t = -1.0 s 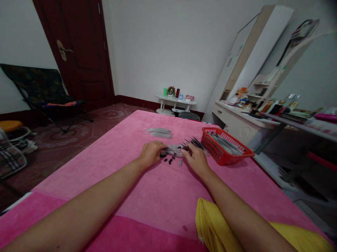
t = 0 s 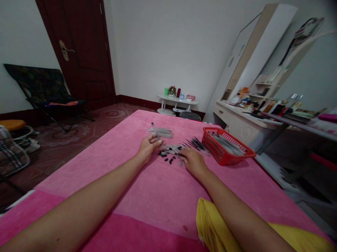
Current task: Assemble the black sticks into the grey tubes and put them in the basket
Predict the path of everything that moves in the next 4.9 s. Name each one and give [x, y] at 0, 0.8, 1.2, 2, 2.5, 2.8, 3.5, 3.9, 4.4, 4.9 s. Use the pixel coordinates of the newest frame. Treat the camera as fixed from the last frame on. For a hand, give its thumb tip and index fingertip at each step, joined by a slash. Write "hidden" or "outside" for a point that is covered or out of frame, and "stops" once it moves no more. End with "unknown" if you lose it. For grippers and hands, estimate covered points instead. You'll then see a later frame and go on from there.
grey pen tube: [156, 134] [159, 141] [162, 144] [164, 146] [193, 129] [226, 139] hidden hidden hidden hidden
left hand: [164, 141]/[160, 137] [167, 141]/[161, 140] [170, 144]/[164, 142] [174, 149]/[165, 148] [171, 147]/[171, 143] [161, 143]/[162, 139] [169, 138]/[166, 125] [169, 138]/[167, 131] [164, 144]/[162, 131] [160, 142]/[162, 139]
right hand: [182, 158]/[178, 155] [180, 153]/[178, 150] [178, 153]/[176, 150] [181, 156]/[181, 155] [201, 138]/[200, 141] [231, 136]/[234, 135] [195, 145]/[192, 146] [193, 148]/[189, 149] [190, 152]/[186, 151] [183, 143]/[181, 142]

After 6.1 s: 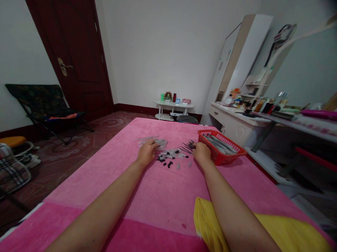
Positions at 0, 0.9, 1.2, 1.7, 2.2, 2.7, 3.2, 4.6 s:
grey pen tube: hidden [152, 144] [153, 145] [156, 148] [150, 142] [160, 146] [163, 149] [162, 151]
black refill stick: [190, 146] [174, 144] [172, 145] [171, 147] hidden hidden hidden hidden
left hand: [156, 148]/[161, 147] [153, 144]/[157, 142] [155, 146]/[159, 144] [158, 151]/[163, 148] [151, 143]/[154, 140] [160, 149]/[165, 145] [162, 151]/[167, 148] [163, 152]/[168, 150]
right hand: [194, 150]/[191, 148] [182, 146]/[179, 146] [181, 147]/[179, 146] [179, 146]/[176, 146] [188, 153]/[186, 151] [177, 149]/[175, 148] [174, 151]/[172, 150] [172, 150]/[171, 152]

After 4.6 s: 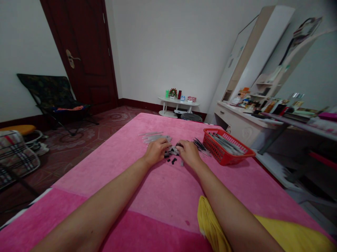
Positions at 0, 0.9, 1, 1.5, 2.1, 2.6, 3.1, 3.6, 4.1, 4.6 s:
grey pen tube: [167, 146] [168, 146] [168, 146] [168, 145] [168, 146] [168, 146] [160, 138] stops
left hand: [168, 148]/[173, 146] [168, 147]/[173, 145] [168, 148]/[173, 145] [168, 148]/[173, 145] [169, 149]/[174, 147] [168, 148]/[173, 146] [161, 134]/[157, 135] stops

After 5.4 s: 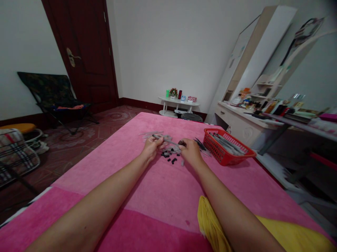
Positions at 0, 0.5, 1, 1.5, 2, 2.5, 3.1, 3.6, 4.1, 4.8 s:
grey pen tube: [166, 141] [178, 133] [224, 140] hidden hidden hidden hidden hidden hidden hidden
grey pen tube: hidden hidden hidden hidden hidden [161, 143] [165, 145] [151, 133] [161, 139] [170, 145]
black refill stick: hidden hidden hidden hidden [191, 147] [183, 146] [179, 146] hidden hidden hidden
left hand: [165, 138]/[161, 138] [168, 139]/[169, 138] [162, 148]/[165, 146] [160, 148]/[162, 148] [163, 145]/[163, 143] [162, 144]/[164, 143] [166, 147]/[169, 145] [152, 135]/[153, 133] [161, 141]/[165, 138] [165, 146]/[168, 145]
right hand: [181, 147]/[178, 147] [187, 141]/[186, 143] [229, 141]/[233, 141] [202, 145]/[200, 144] [198, 150]/[196, 149] [192, 148]/[190, 147] [187, 147]/[184, 147] [185, 148]/[184, 148] [180, 155]/[177, 154] [182, 148]/[179, 146]

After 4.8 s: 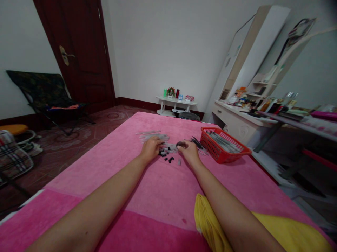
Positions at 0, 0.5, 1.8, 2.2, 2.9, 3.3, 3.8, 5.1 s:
grey pen tube: [166, 144] [167, 145] [171, 145] [170, 145] [172, 145] [171, 145] [171, 145] [158, 136]
left hand: [162, 145]/[165, 144] [163, 146]/[167, 144] [166, 147]/[170, 146] [165, 146]/[169, 146] [165, 146]/[170, 145] [165, 147]/[170, 146] [165, 147]/[170, 145] [161, 133]/[158, 134]

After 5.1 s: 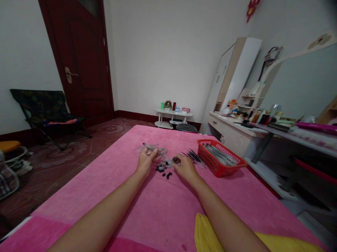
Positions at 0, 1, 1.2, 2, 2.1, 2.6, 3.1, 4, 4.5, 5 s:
grey pen tube: [155, 152] [159, 156] [160, 157] [162, 156] [163, 155] [222, 147] hidden hidden hidden hidden
black refill stick: hidden hidden hidden hidden hidden hidden hidden [185, 156] [177, 159] [175, 160]
left hand: [158, 149]/[155, 150] [163, 154]/[157, 152] [164, 155]/[158, 153] [165, 156]/[161, 154] [164, 153]/[162, 153] [150, 155]/[153, 153] [153, 160]/[155, 158] [153, 159]/[160, 155] [153, 157]/[160, 154] [154, 160]/[162, 157]
right hand: [175, 164]/[173, 163] [174, 162]/[171, 162] [175, 161]/[172, 162] [171, 163]/[174, 167] [172, 161]/[175, 165] [224, 150]/[227, 151] [218, 148]/[219, 148] [190, 161]/[188, 159] [182, 162]/[179, 161] [182, 161]/[179, 160]

